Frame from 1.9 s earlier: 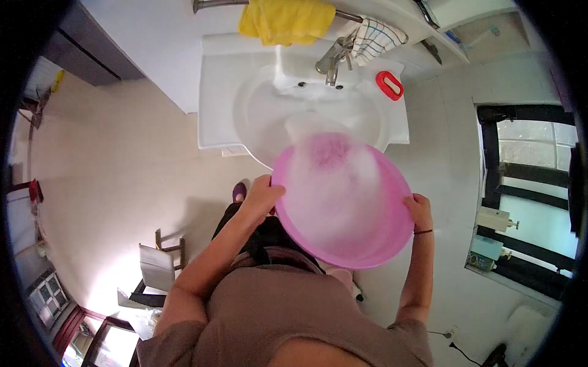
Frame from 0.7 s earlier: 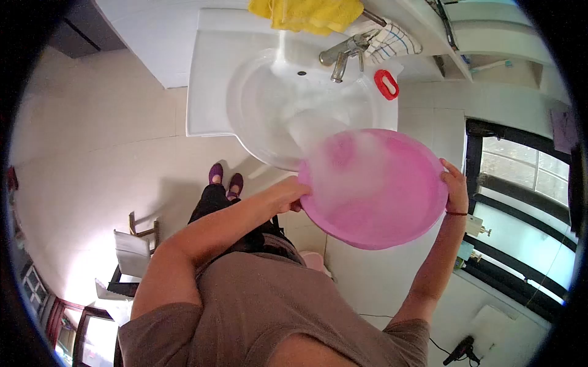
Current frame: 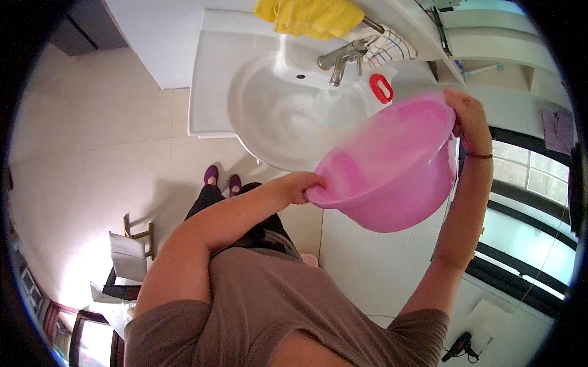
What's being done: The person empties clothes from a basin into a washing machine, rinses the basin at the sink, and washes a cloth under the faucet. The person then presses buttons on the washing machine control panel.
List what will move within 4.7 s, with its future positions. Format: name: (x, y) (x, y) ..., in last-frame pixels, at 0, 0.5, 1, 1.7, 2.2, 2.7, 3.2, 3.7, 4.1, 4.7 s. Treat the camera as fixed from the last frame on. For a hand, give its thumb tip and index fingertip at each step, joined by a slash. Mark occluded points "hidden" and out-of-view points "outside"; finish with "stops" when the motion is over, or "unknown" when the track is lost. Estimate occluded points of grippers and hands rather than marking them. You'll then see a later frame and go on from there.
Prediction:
bright pink plastic basin: (388, 163) (350, 143) (339, 135) (323, 142) (318, 136) (321, 144) (333, 166) (344, 158) (341, 153) (355, 152)
left hand: (329, 185)/(331, 184) (300, 152)/(298, 149) (299, 148)/(296, 139) (293, 155)/(286, 147) (286, 150)/(278, 142) (273, 128)/(269, 131) (291, 141)/(285, 143) (301, 139)/(296, 140) (290, 135)/(287, 137) (298, 162)/(292, 162)
right hand: (449, 94)/(449, 111) (398, 111)/(395, 101) (371, 56)/(361, 58) (326, 83)/(326, 86) (317, 96)/(319, 103) (362, 132)/(356, 132) (377, 158)/(372, 151) (393, 151)/(390, 151) (397, 144)/(399, 146) (414, 112)/(418, 125)

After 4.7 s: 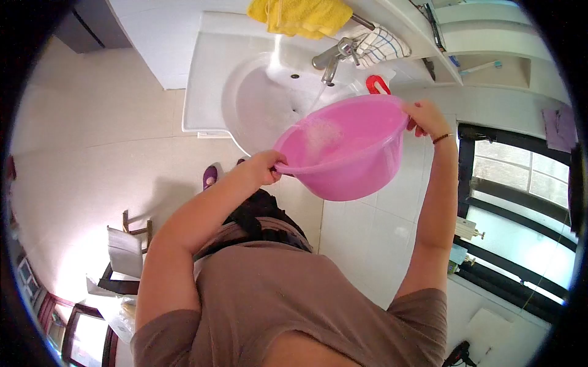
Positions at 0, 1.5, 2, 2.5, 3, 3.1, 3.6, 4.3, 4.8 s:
bright pink plastic basin: (343, 148) (316, 136) (344, 136) (344, 139) (321, 120) (317, 119) (294, 112) (298, 129) (340, 147)
left hand: (287, 159)/(281, 158) (273, 140)/(267, 133) (294, 166)/(290, 164) (288, 149)/(288, 146) (269, 110)/(269, 108) (285, 136)/(283, 133) (255, 119)/(257, 110) (249, 125)/(252, 117) (289, 137)/(293, 138)
right hand: (404, 106)/(409, 119) (375, 154)/(370, 150) (355, 133)/(359, 139) (391, 139)/(384, 146) (370, 159)/(365, 158) (358, 166)/(355, 165) (330, 158)/(322, 153) (338, 182)/(331, 175) (390, 171)/(386, 174)

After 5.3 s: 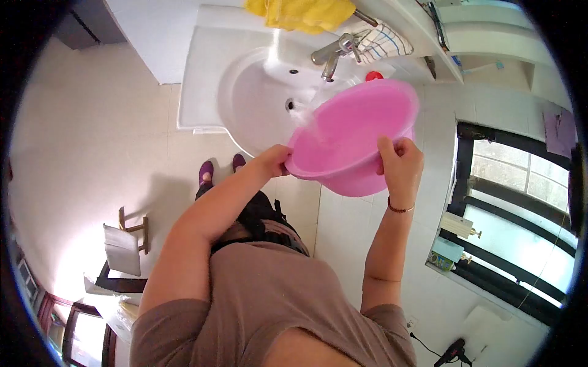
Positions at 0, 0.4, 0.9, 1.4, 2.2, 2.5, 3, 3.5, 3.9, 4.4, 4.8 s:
bright pink plastic basin: (354, 137) (352, 146) (331, 122) (311, 134) (317, 139) (305, 143) (347, 135) (348, 144) (348, 126) (348, 133) (344, 125)
left hand: (297, 150)/(302, 153) (288, 138)/(291, 139) (287, 133)/(279, 130) (272, 95)/(271, 97) (277, 145)/(277, 144) (290, 142)/(290, 145) (287, 126)/(289, 129) (284, 145)/(285, 137) (292, 139)/(292, 135) (287, 133)/(289, 121) (297, 136)/(301, 140)
right hand: (385, 139)/(386, 155) (409, 143)/(403, 157) (376, 170)/(372, 160) (366, 159)/(357, 154) (374, 174)/(366, 177) (375, 165)/(364, 165) (398, 157)/(392, 165) (409, 144)/(402, 152) (401, 145)/(396, 154) (422, 133)/(415, 146) (372, 145)/(377, 160)

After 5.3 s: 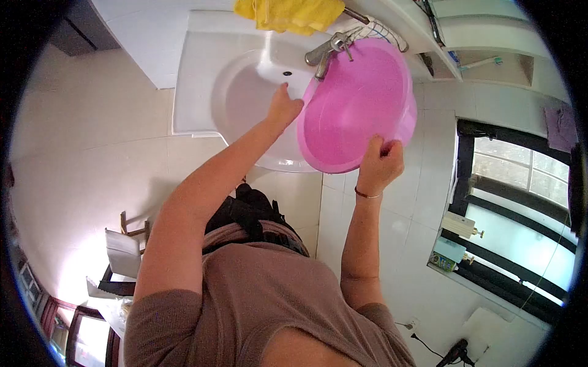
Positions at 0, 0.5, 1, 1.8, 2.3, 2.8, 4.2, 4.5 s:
bright pink plastic basin: (356, 106) (341, 120) (320, 130) (315, 137) (372, 138) (366, 146) (293, 275) (293, 279)
chrome faucet lever: (345, 46) (345, 46) (345, 46) (344, 44) (344, 44) (331, 48) stops
left hand: (298, 104)/(286, 90) (329, 66)/(327, 48) (336, 66)/(343, 49) (332, 66)/(346, 61) (331, 67)/(347, 62) (265, 109)/(278, 90) (261, 226)/(266, 216) (261, 231)/(266, 221)
right hand: (380, 139)/(382, 150) (374, 153)/(373, 168) (372, 159)/(369, 161) (379, 167)/(377, 168) (401, 180)/(403, 192) (381, 203)/(381, 215) (303, 288)/(300, 288) (301, 287)/(300, 287)

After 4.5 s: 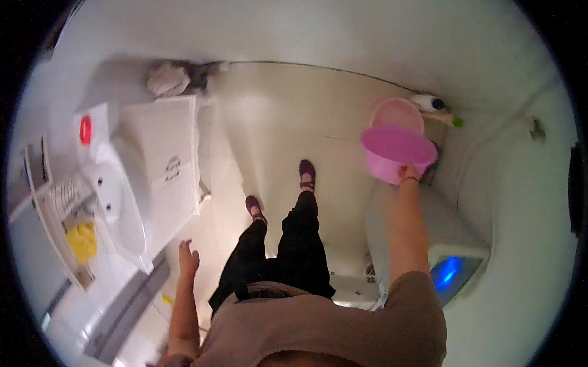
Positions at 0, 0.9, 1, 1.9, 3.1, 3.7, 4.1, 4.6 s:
bright pink plastic basin: (397, 154) (402, 137) stops
purple cloth: hidden hidden hidden hidden hidden (94, 234) (101, 237) (106, 213)
left hand: (194, 253)/(189, 242) (202, 262)/(196, 252) (206, 270)/(200, 261) (223, 277)/(222, 275) (120, 256)/(118, 256) (77, 211)/(79, 209) (73, 224)/(75, 220) (114, 211)/(119, 206)
right hand: (406, 160)/(405, 162) (316, 173)/(316, 175) (307, 167)/(307, 170) (59, 181)/(59, 171) unknown

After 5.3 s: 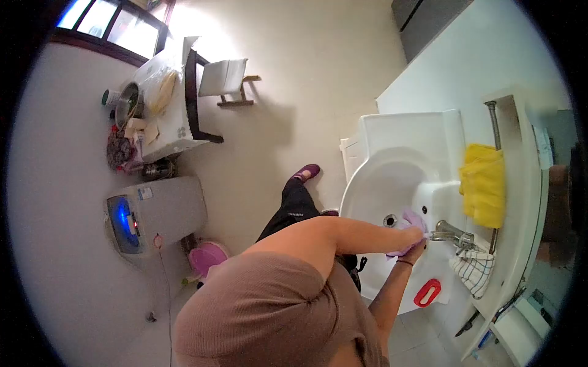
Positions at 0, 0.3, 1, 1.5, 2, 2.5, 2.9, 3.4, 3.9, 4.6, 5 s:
purple cloth: (413, 228) (414, 232) (409, 230) (407, 235) (412, 228) (413, 235) (416, 237) (404, 243) (409, 239) (409, 252) (420, 233)
left hand: (418, 238)/(417, 242) (415, 219)/(413, 224) (415, 217)/(415, 229) (420, 228)/(423, 238) (418, 220)/(420, 228) (420, 222)/(420, 228) (425, 223)/(427, 230) (416, 233)/(416, 241) (427, 247)/(423, 249) (412, 268)/(412, 262) (406, 250)/(404, 245)
right hand: (421, 233)/(417, 227) (406, 227)/(407, 226) (419, 226)/(412, 224) (417, 231)/(418, 228) (412, 228)/(419, 225) (415, 249)/(424, 243) (447, 242)/(457, 236) (414, 240)/(423, 235) (427, 234)/(428, 234) (423, 238)/(426, 242) (417, 227)/(419, 231)

